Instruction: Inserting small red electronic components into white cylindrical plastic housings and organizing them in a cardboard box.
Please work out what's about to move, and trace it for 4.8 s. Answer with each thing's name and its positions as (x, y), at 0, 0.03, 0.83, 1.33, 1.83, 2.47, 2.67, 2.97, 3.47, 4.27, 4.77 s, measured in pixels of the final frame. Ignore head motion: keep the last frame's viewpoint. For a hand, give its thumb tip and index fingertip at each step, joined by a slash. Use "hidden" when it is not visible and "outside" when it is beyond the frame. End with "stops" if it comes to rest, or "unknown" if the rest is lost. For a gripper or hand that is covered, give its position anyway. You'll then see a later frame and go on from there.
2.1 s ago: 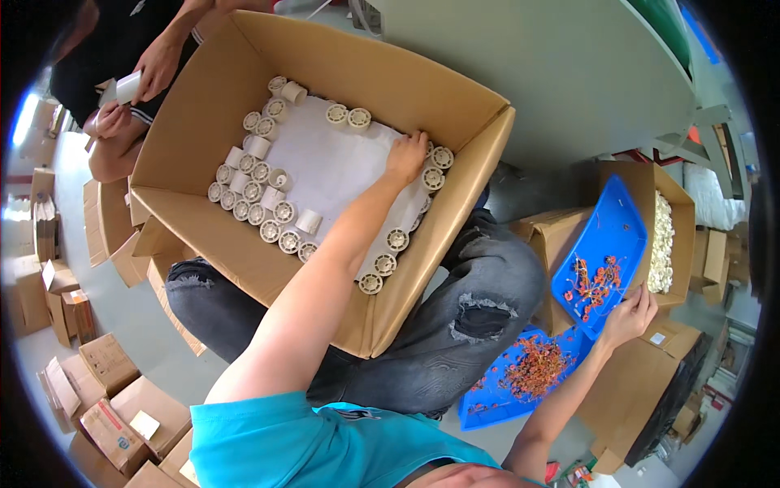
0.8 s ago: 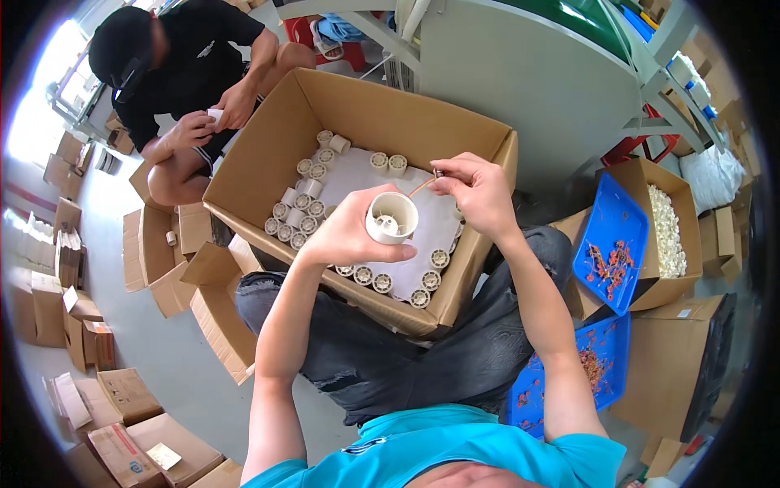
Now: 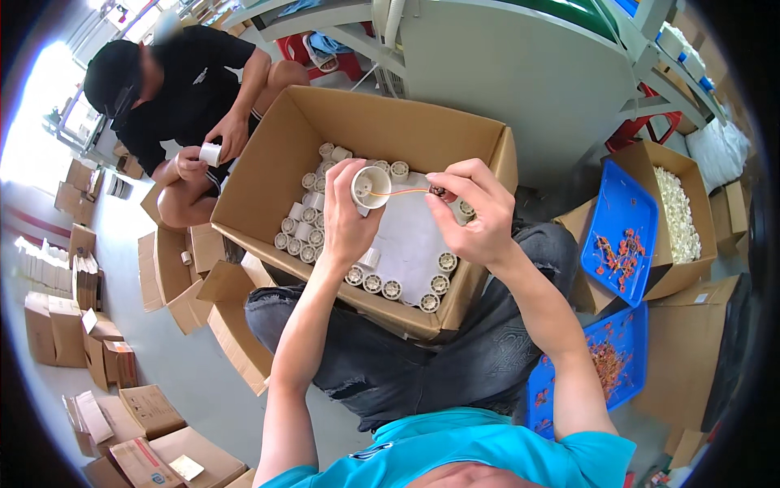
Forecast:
white cylindrical plastic housing: (370, 188) (370, 187) (404, 206) (405, 212) (402, 213) (446, 23) outside hidden hidden hidden hidden
white cylindrical plastic housing: (466, 209) (466, 209) (466, 209) (466, 209) (466, 209) (466, 209) (466, 209) (466, 209) (466, 209) (466, 214) (400, 195)
small red wired component: (436, 190) (436, 190) (403, 204) (401, 211) (400, 212) (446, 26) hidden hidden hidden hidden hidden
small red wired component: hidden hidden hidden hidden hidden hidden hidden hidden (611, 248) (663, 244) (494, 180)
left hand: (383, 197)/(365, 161) (383, 197)/(364, 161) (415, 214)/(406, 181) (420, 220)/(409, 187) (416, 222)/(406, 188) (467, 49)/(444, 5) outside outside (446, 125)/(449, 106) (458, 228)/(452, 209) (418, 206)/(425, 186)
right hand: (435, 196)/(436, 182) (434, 197)/(435, 182) (404, 216)/(399, 201) (410, 218)/(405, 207) (406, 214)/(398, 207) (578, 200)/(581, 180) (621, 242)/(626, 229) (628, 259)/(630, 252) (605, 243)/(607, 238) (664, 244)/(667, 235) (506, 178)/(496, 165)

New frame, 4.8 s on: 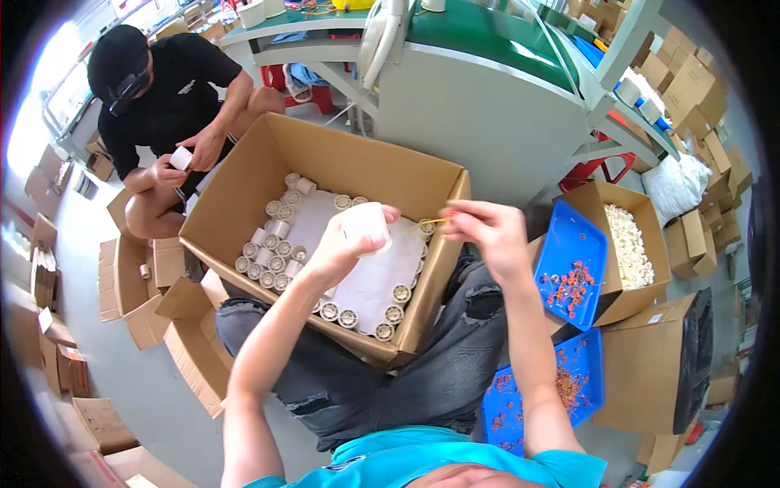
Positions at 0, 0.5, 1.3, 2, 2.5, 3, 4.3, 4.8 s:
white cylindrical plastic housing: (366, 227) (326, 239) (329, 222) (363, 249) (359, 249) (354, 249) hidden hidden
small red wired component: (450, 217) (378, 210) (375, 236) (363, 247) (359, 249) (353, 249) hidden hidden
left hand: (382, 237)/(387, 220) (348, 252)/(337, 228) (345, 228)/(320, 202) (374, 260)/(366, 225) (373, 256)/(363, 228) (364, 255)/(358, 228) unknown
right hand: (461, 215)/(452, 203) (385, 215)/(378, 203) (374, 240)/(373, 228) (364, 254)/(358, 240) (365, 251)/(357, 241) (357, 251)/(351, 244) (583, 280)/(585, 273) (581, 274)/(583, 272)

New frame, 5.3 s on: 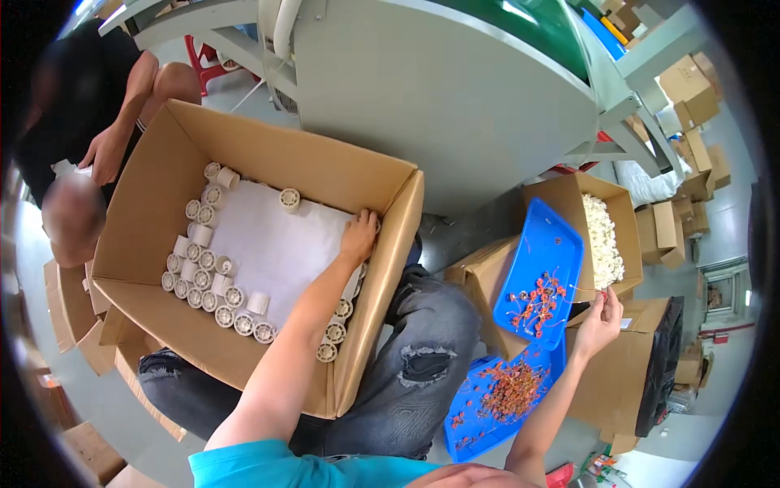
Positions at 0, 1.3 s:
white cylindrical plastic housing: (372, 224) (240, 287)
small red wired component: (604, 294) (304, 254)
left hand: (369, 240)/(370, 214) (273, 303)/(249, 269)
right hand: (601, 295)/(608, 287) (310, 256)/(305, 238)

